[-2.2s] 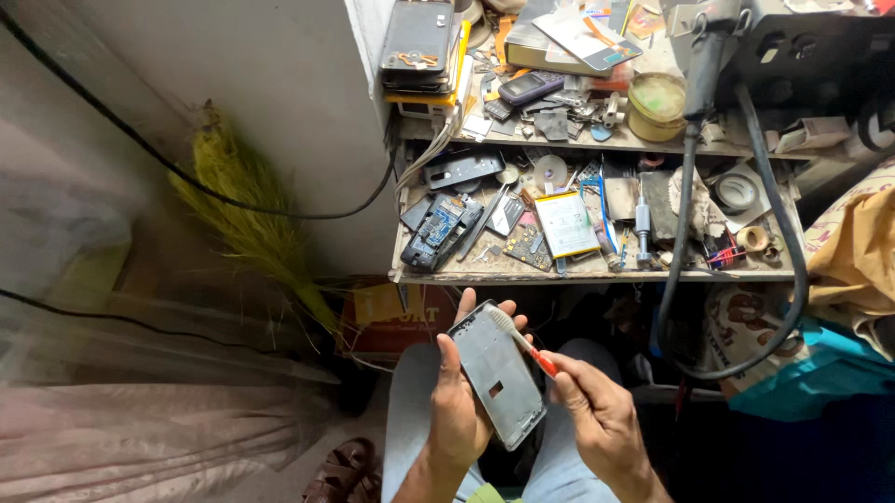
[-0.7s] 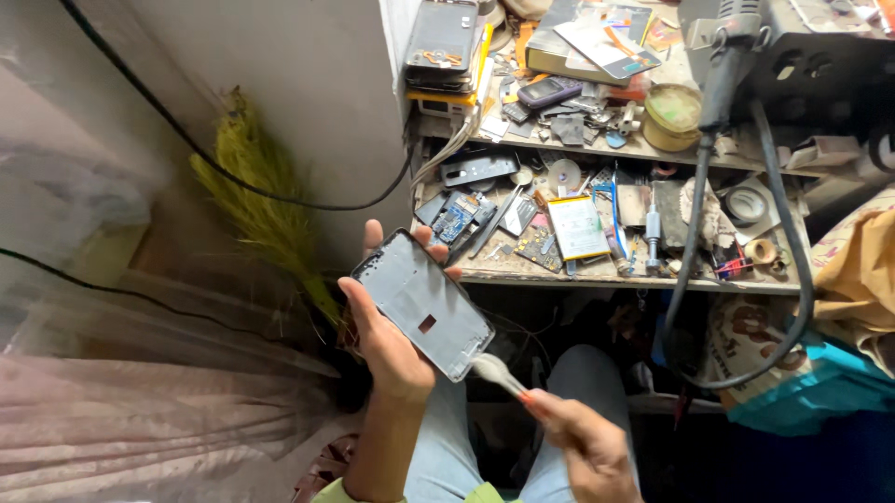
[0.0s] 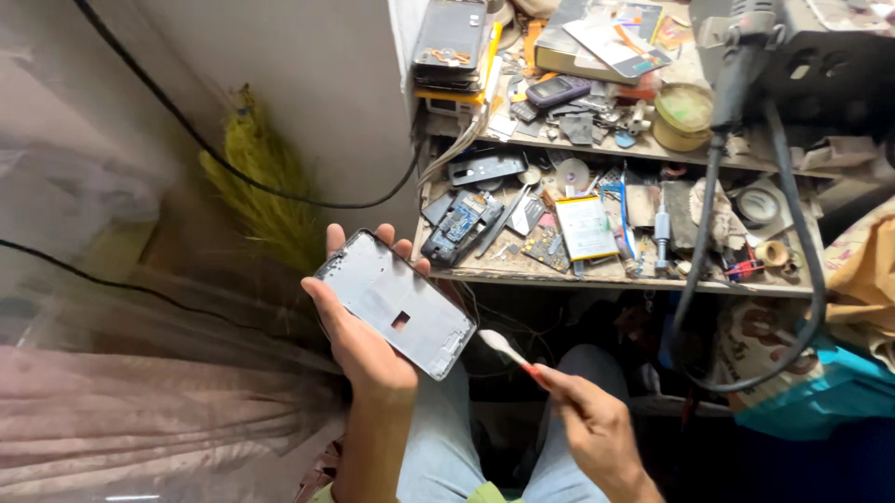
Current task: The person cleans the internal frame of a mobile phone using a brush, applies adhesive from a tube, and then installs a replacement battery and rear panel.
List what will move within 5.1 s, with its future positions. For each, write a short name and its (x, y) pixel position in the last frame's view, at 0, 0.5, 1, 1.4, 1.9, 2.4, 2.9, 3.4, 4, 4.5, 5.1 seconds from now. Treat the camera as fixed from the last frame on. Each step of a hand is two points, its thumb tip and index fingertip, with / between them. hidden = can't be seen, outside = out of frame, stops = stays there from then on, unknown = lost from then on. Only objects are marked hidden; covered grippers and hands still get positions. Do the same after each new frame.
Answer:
grey phone frame: (396, 303) (416, 319) (406, 319) (479, 330) (427, 316) (414, 319) (441, 368) (475, 349) (516, 312) (503, 309) (517, 318)
red and white toothbrush: (529, 367) (506, 352) (527, 394) (506, 305) (484, 388) (538, 389) (621, 202) (638, 204) stops
left hand: (301, 285)/(336, 226) (328, 294)/(362, 236) (317, 297)/(356, 235) (409, 304)/(450, 243) (339, 297)/(377, 233) (319, 299)/(360, 233) (364, 329)/(413, 282) (417, 304)/(459, 270) (484, 296)/(505, 291) (471, 296)/(488, 282) (484, 299)/(503, 283)
right hand: (558, 399)/(540, 367) (539, 384)/(515, 347) (566, 426)/(542, 392) (512, 335)/(508, 304) (494, 417)/(487, 384) (530, 416)/(527, 388) (618, 242)/(619, 217) (545, 340)/(542, 314) (572, 349)/(558, 329) (776, 272)/(790, 261) (716, 253)/(747, 243)

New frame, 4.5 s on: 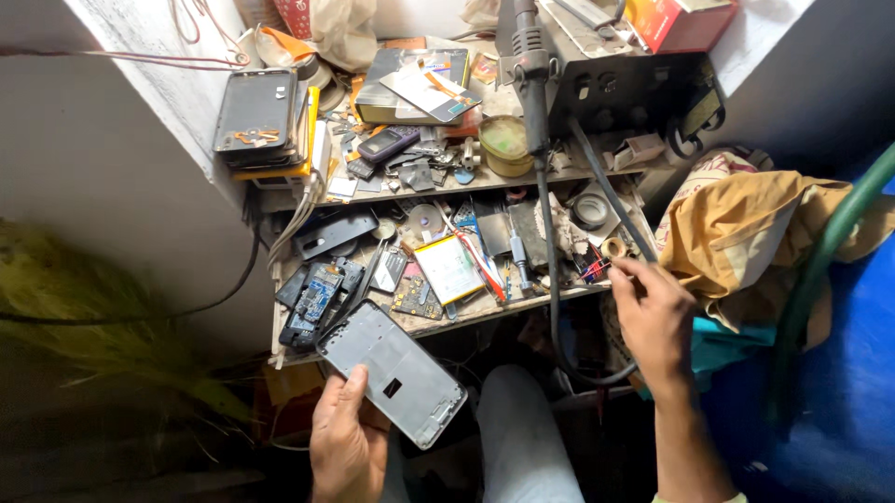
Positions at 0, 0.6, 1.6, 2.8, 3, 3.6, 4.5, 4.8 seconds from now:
grey phone frame: (393, 373) (405, 381) (406, 399) (521, 283) (502, 273) (467, 363) (465, 438) (464, 438)
black and red glue tube: (590, 268) (590, 250) (602, 202) (607, 159) (626, 153) (505, 347) (480, 425) (481, 424)
crumpled beige rag: (562, 228) (562, 228) (572, 228) hidden hidden (480, 242) stops
left hand: (356, 372)/(372, 351) (366, 374)/(385, 349) (378, 377)/(377, 341) (527, 253)/(521, 238) (507, 237)/(455, 195) (437, 329)/(414, 305) (420, 361)/(417, 365) (413, 363)/(414, 370)
right hand: (612, 268)/(620, 255) (572, 257)/(594, 241) (614, 212)/(613, 201) (632, 168)/(628, 166) (645, 177)/(635, 158) (521, 333)/(508, 333) (501, 408)/(484, 414) (504, 405)/(487, 413)

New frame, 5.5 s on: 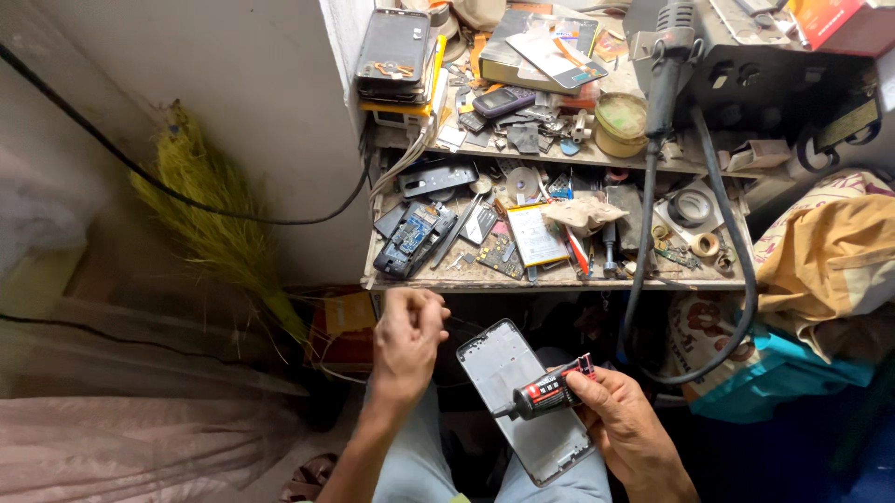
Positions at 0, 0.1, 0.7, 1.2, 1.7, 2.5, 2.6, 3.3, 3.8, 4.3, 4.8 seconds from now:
grey phone frame: (524, 401) (525, 401) (525, 386) (540, 378) (506, 406) (492, 409) (493, 411) (493, 417) stops
black and red glue tube: (548, 391) (549, 392) (546, 376) (557, 367) (526, 390) (543, 379) (547, 366) (521, 372) stops
left hand: (432, 298)/(428, 304) (440, 320)/(432, 299) (513, 402)/(515, 374) (423, 360)/(437, 355) (434, 352)/(497, 337) (411, 352)/(478, 339) (413, 353)/(480, 340) (420, 359)/(482, 345) (423, 361)/(483, 348) stops
right hand: (577, 378)/(555, 382) (579, 377)/(558, 383) (575, 370)/(553, 371) (586, 364)/(567, 367) (554, 380)/(534, 387) (575, 369)/(552, 368) (579, 365)/(557, 362) (528, 385)/(528, 367) (525, 385)/(527, 365) (529, 387)/(531, 367) (529, 387)/(534, 368)

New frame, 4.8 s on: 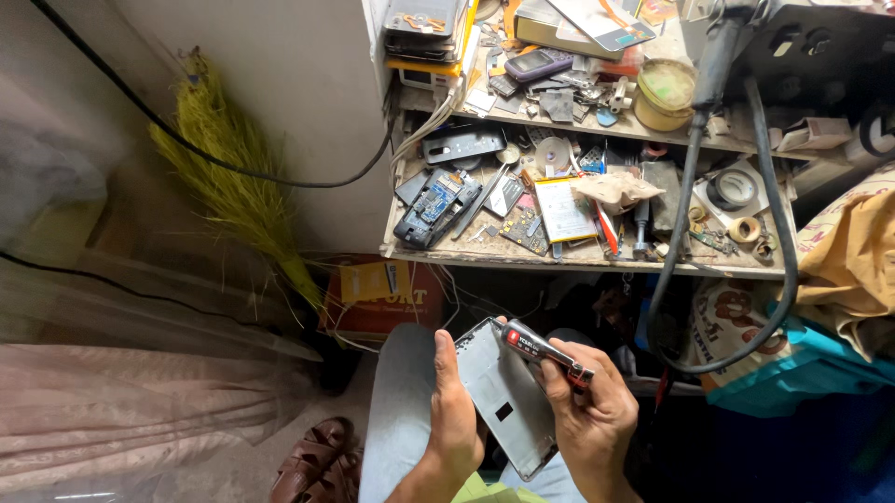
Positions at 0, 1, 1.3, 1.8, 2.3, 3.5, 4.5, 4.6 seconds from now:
grey phone frame: (508, 398) (495, 382) (484, 369) (473, 360) stops
black and red glue tube: (543, 352) (558, 382) (568, 397) (586, 418) (600, 380) (482, 352) (480, 361) (481, 361)
left hand: (437, 339)/(496, 327) (421, 333)/(480, 312) (411, 321)/(468, 298) (397, 313)/(456, 287) (384, 309)/(464, 289) (391, 314)/(470, 294) stops
right hand: (545, 367)/(551, 348) (556, 392)/(568, 370) (567, 405)/(584, 384) (585, 428)/(595, 408) (609, 401)/(606, 377) (485, 365)/(487, 336) (482, 374)/(482, 346) (485, 373)/(483, 346)

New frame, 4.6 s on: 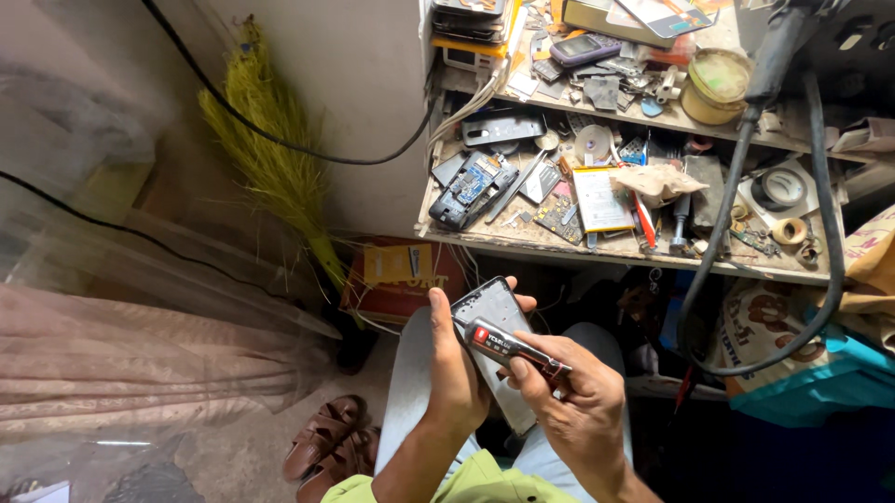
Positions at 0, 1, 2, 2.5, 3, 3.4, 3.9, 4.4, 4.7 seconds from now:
black and red glue tube: (513, 351) (528, 359) (534, 371) (535, 378) (540, 387) (544, 395) (548, 400) (553, 410) (557, 422)
right hand: (517, 364)/(517, 336) (529, 370)/(528, 340) (538, 383)/(536, 353) (538, 389)/(537, 361) (544, 399)/(542, 372) (548, 403)/(545, 380) (552, 412)/(547, 385) (553, 422)/(549, 396) (558, 431)/(555, 407)

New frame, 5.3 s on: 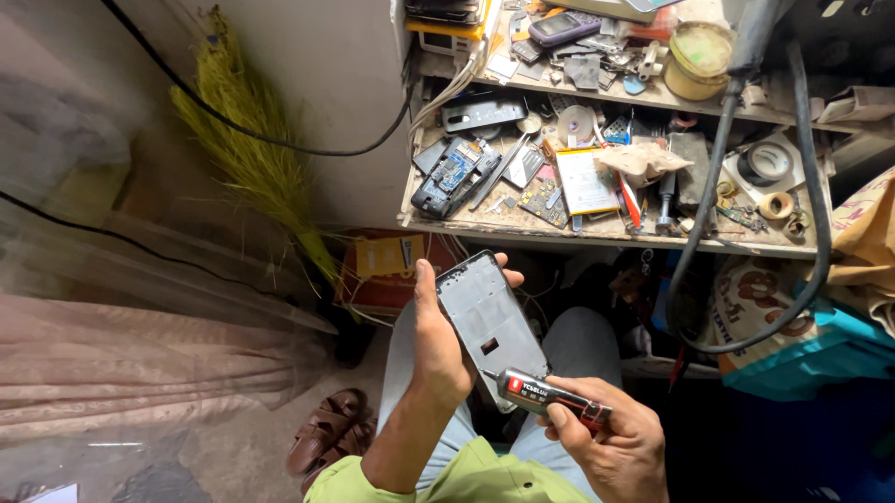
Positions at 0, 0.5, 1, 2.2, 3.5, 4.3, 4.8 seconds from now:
grey phone frame: (491, 330) (492, 329) (493, 326) (492, 323) (492, 320) (486, 326) (509, 368)
black and red glue tube: (551, 398) (551, 399) (557, 407) (558, 412) (569, 426) (577, 407) (583, 359)
left hand: (415, 263)/(499, 259) (419, 263)/(500, 260) (417, 259)/(500, 257) (417, 257)/(501, 254) (416, 252)/(499, 248) (400, 274)/(473, 253) (408, 347)/(480, 354)
right hand: (553, 407)/(551, 382) (552, 410)/(548, 384) (556, 417)/(554, 392) (560, 422)/(559, 395) (570, 435)/(567, 408) (603, 403)/(563, 382) (609, 357)/(577, 348)

